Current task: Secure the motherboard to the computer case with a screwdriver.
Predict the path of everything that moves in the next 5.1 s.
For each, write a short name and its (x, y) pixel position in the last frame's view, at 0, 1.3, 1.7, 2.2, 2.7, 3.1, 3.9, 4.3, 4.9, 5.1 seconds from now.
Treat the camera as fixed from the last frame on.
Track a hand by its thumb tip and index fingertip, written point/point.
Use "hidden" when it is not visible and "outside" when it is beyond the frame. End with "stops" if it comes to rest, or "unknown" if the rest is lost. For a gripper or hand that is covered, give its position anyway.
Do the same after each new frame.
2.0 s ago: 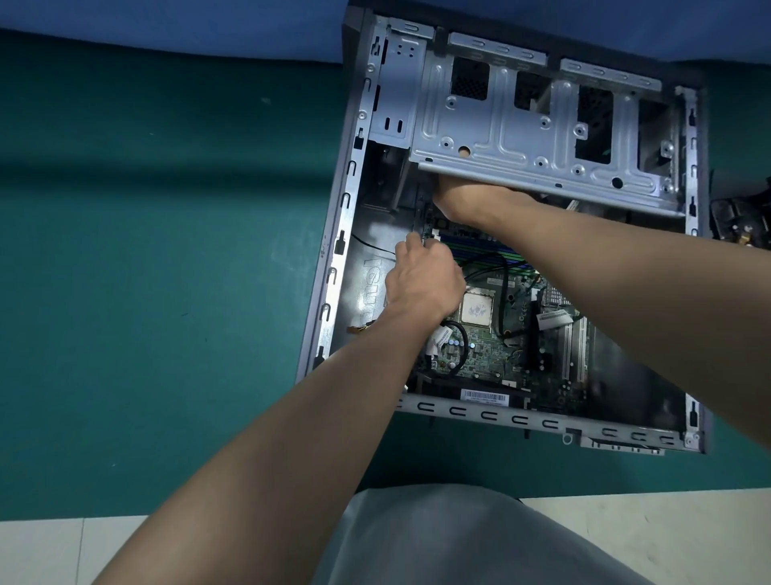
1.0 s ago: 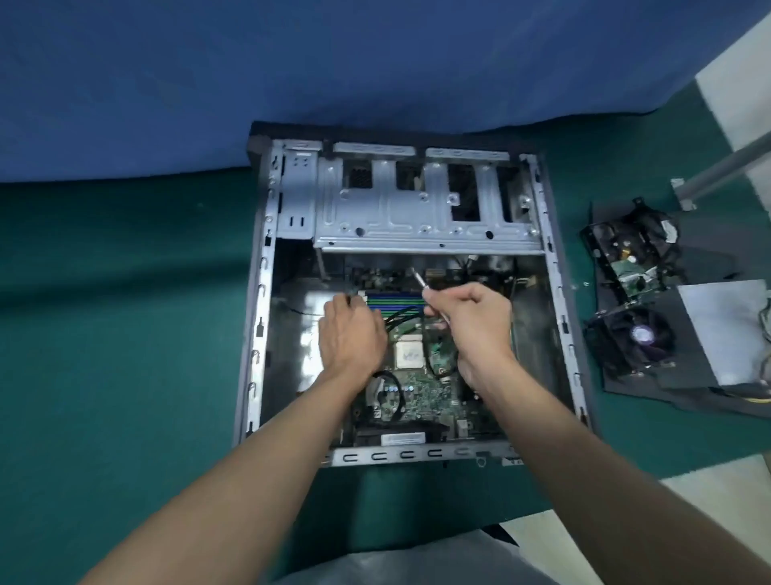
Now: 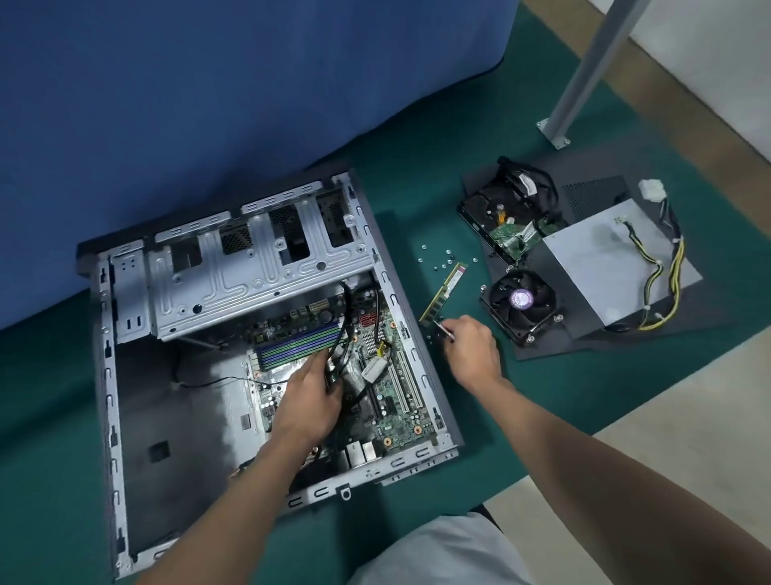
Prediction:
slim silver screwdriver: (445, 329) (343, 324) (312, 332) (337, 318) (357, 306) (354, 312) hidden hidden hidden hidden
small silver screw: hidden (300, 320) (285, 339) hidden hidden hidden hidden hidden hidden hidden
left hand: (340, 383)/(324, 346) (306, 331)/(304, 313) (288, 348)/(288, 338) (298, 323)/(299, 319) (327, 286)/(322, 293) (333, 288)/(332, 292) (334, 298)/(339, 293) (332, 301)/(340, 289) (331, 302)/(339, 290) (330, 307)/(336, 294)
right hand: (450, 335)/(441, 332) (295, 319)/(308, 325) (290, 333)/(286, 349) (356, 353)/(358, 360) (357, 331)/(364, 305) (358, 324)/(358, 306) (353, 299)/(349, 310) (348, 299)/(351, 313) (341, 294)/(356, 307) (346, 291)/(352, 287)

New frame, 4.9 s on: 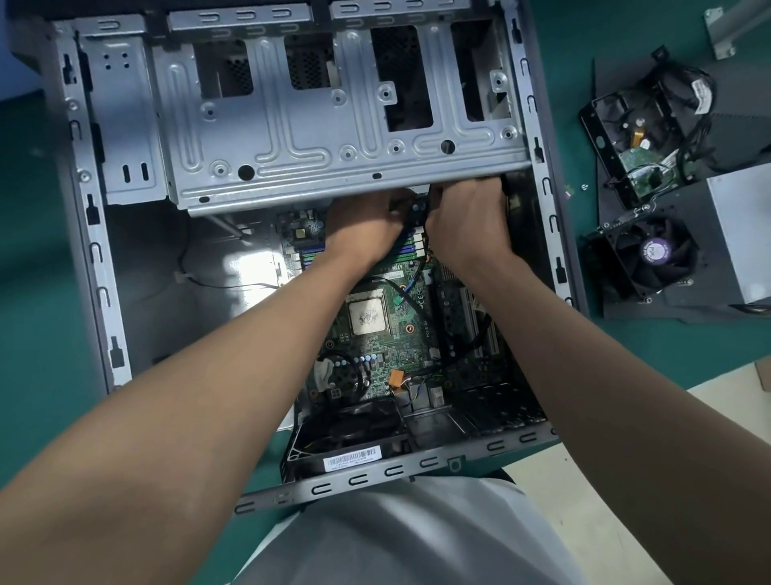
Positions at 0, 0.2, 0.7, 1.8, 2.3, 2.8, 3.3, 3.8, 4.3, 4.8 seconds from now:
left hand: (400, 202)/(410, 188) (398, 209)/(406, 192) (396, 224)/(387, 205) (402, 282)/(385, 225) stops
right hand: (431, 195)/(455, 218) (440, 192)/(440, 188) (410, 172)/(426, 163) (420, 168)/(427, 165) (422, 167)/(427, 161) (425, 179)/(431, 179) (417, 170)/(432, 172) (424, 172)/(432, 155) (441, 174)/(435, 152) (423, 181)/(418, 175)

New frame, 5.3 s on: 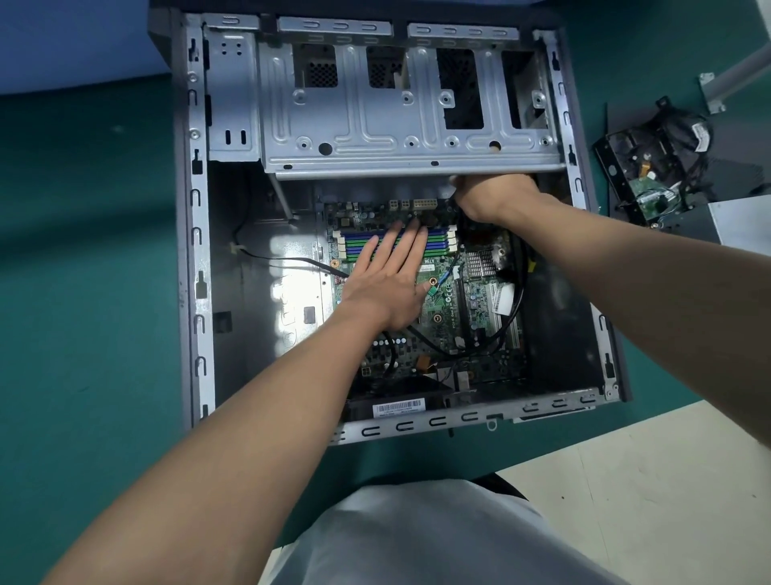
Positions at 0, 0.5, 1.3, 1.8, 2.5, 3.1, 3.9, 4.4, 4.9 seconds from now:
slim silver screwdriver: hidden hidden (590, 258) (551, 257) (717, 161) (407, 207) (366, 309) (403, 261) (399, 235)
small silver screw: hidden hidden hidden hidden (640, 150) (370, 199) (326, 235) (338, 262) (338, 264)
left hand: (428, 274)/(421, 223) (427, 276)/(422, 226) (462, 286)/(434, 232) (461, 282)/(434, 233) (618, 164)/(623, 156) (364, 211)/(379, 202) (317, 236)/(326, 237) (332, 261)/(336, 258) (327, 262)/(334, 263)
right hand: (459, 183)/(459, 193) (471, 228)/(467, 217) (576, 273)/(579, 270) (559, 261)/(552, 266) (645, 153)/(665, 146) (371, 210)/(358, 200) (362, 324)/(355, 332) (390, 268)/(399, 286) (381, 235)/(390, 257)

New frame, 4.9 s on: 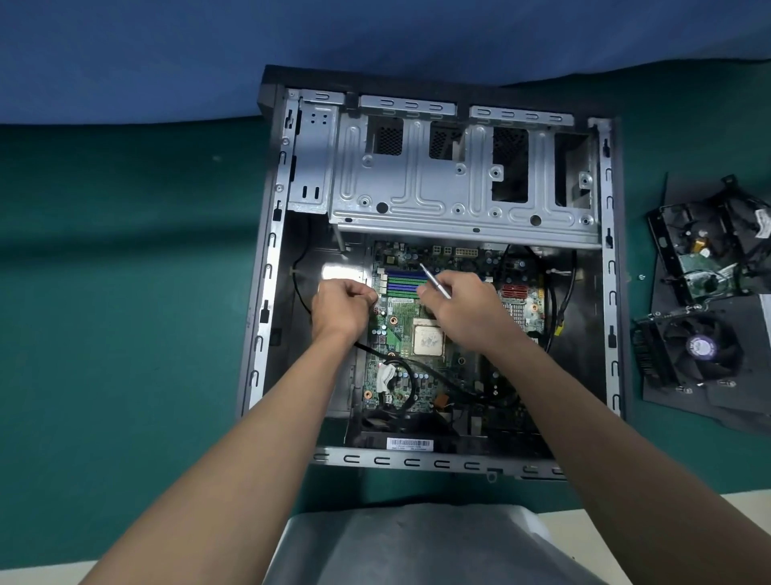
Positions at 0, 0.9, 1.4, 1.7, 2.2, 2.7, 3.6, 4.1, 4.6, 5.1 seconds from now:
slim silver screwdriver: (436, 283) (403, 279) (395, 278) (382, 284) hidden hidden (378, 282) (371, 287) (372, 286) (374, 275)
left hand: (369, 293)/(375, 296) (371, 292)/(373, 290) (369, 289)/(368, 294) (369, 290)/(365, 297) (369, 290)/(366, 294) (360, 299)/(361, 312) (359, 334)/(368, 312) (355, 368)/(371, 341) (346, 368)/(377, 313) (357, 371)/(377, 314)
right hand: (420, 282)/(425, 301) (412, 273)/(403, 273) (391, 276)/(387, 275) (385, 277)/(382, 277) (390, 284)/(392, 286) (379, 286)/(372, 272) (385, 274)/(383, 272) (376, 274)/(370, 255) (373, 275)/(375, 258) (388, 274)/(379, 266)

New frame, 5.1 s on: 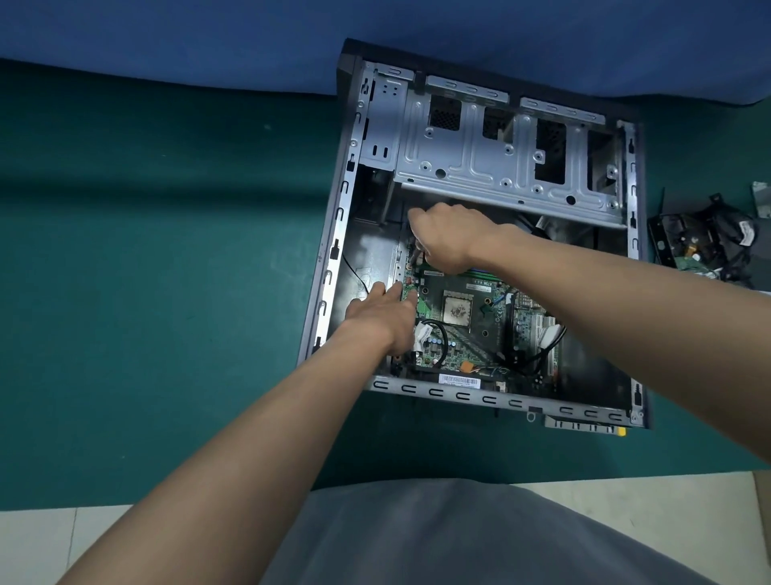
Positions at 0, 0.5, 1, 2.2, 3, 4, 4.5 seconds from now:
slim silver screwdriver: (418, 241) (418, 245) (414, 248) (422, 250) (418, 247) (405, 264) (526, 259)
left hand: (392, 331)/(411, 283) (390, 329)/(412, 286) (388, 329)/(412, 285) (388, 328)/(413, 285) (388, 328)/(413, 285) (391, 329)/(413, 293) (407, 311)/(412, 289)
right hand: (431, 241)/(425, 232) (421, 233)/(423, 231) (417, 231)/(421, 231) (415, 230)/(428, 230) (422, 225)/(421, 226) (416, 255)/(421, 254) (508, 251)/(505, 258)

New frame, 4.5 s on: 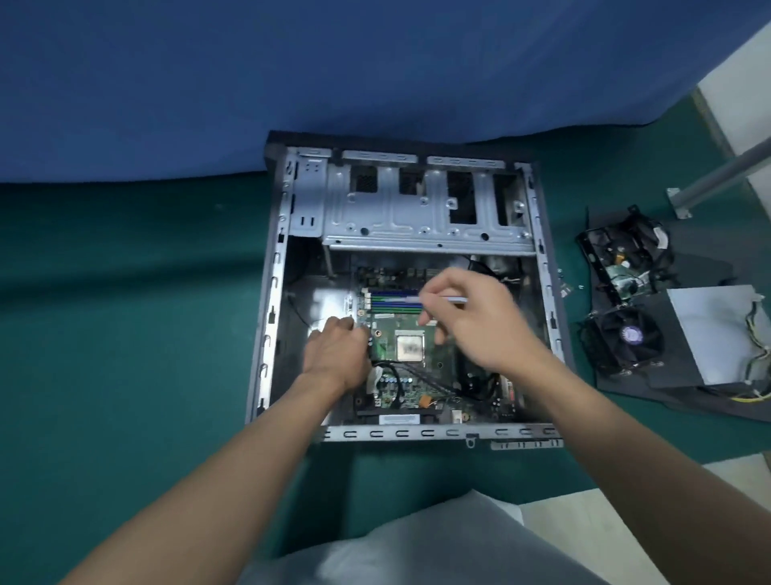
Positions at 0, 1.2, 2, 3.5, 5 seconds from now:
slim silver screwdriver: (438, 299) (524, 336) (650, 300) (498, 325) hidden
left hand: (359, 356)/(364, 334) (383, 321)/(388, 312) (538, 292)/(547, 294) (445, 317)/(447, 310) (451, 316)/(446, 308)
right hand: (422, 294)/(420, 301) (540, 342)/(525, 342) (594, 289)/(599, 286) (487, 328)/(485, 317) (497, 327)/(483, 314)

